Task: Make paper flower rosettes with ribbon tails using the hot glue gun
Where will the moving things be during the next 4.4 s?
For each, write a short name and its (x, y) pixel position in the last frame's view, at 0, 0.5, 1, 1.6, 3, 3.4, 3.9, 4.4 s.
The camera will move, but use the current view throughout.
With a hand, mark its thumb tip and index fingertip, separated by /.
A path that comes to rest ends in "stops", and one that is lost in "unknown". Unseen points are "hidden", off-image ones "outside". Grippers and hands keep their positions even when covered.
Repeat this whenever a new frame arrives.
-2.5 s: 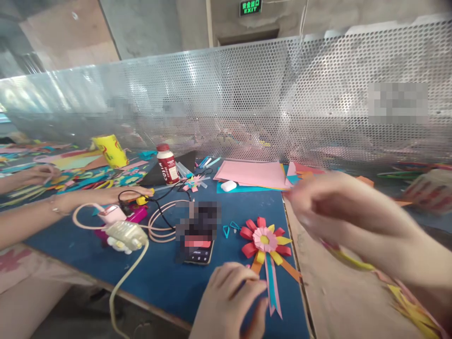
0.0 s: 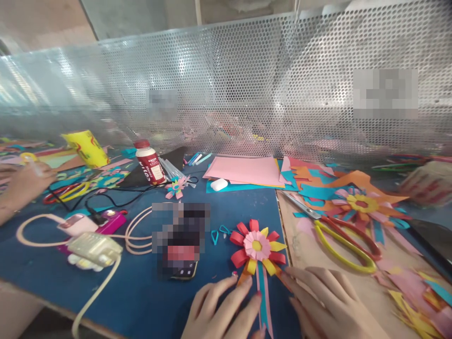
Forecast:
left hand: (250, 324)/(259, 298) (248, 318)/(251, 288) (248, 319)/(251, 288) (264, 327)/(264, 301) outside outside/(240, 336) outside outside
right hand: (299, 301)/(281, 277) (279, 301)/(262, 281) (283, 294)/(263, 276) (287, 308)/(273, 308) (299, 315)/(286, 316) (265, 334)/outside (282, 335)/outside (268, 333)/outside

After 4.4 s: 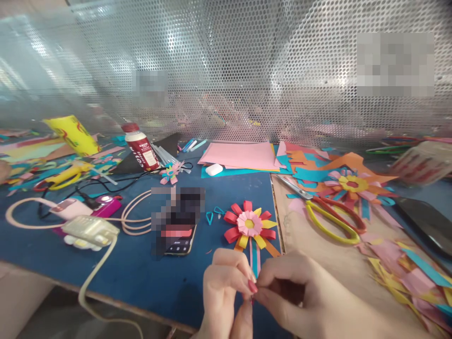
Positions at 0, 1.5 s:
left hand: (256, 301)/(251, 298) (254, 315)/(235, 254)

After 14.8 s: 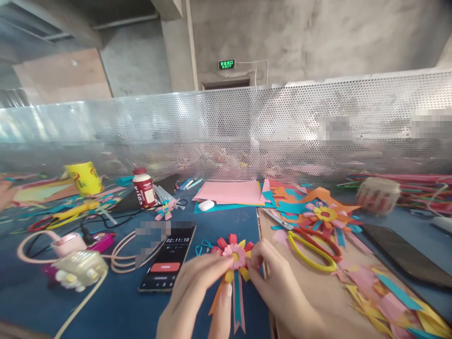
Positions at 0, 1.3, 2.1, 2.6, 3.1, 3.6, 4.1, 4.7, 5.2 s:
right hand: (254, 261)/(258, 271) (273, 269)/(260, 270) (269, 260)/(266, 277) (268, 268)/(265, 281) (273, 270)/(265, 281) (267, 267)/(265, 276) (261, 264)/(268, 283) (264, 270)/(266, 286) (274, 273)/(252, 254)

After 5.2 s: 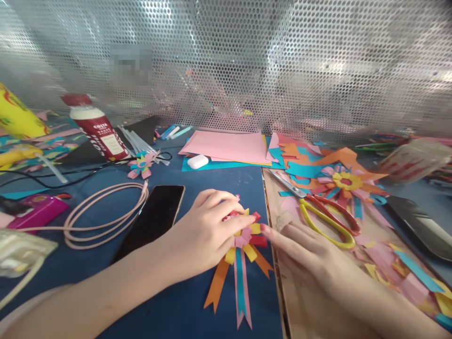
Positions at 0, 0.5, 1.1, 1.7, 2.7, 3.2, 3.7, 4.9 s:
left hand: (236, 228)/(256, 222) (234, 229)/(247, 230) (235, 237)/(247, 244) (237, 240)/(248, 245) (237, 239)/(252, 238) (212, 217)/(217, 221) (225, 281)/(214, 240) (229, 281)/(236, 231)
right hand: (285, 254)/(261, 234) (289, 253)/(259, 232) (283, 279)/(257, 272) (288, 283)/(257, 268) (262, 300)/(246, 290) (277, 256)/(275, 269) (274, 257)/(271, 266) (273, 271)/(268, 284)

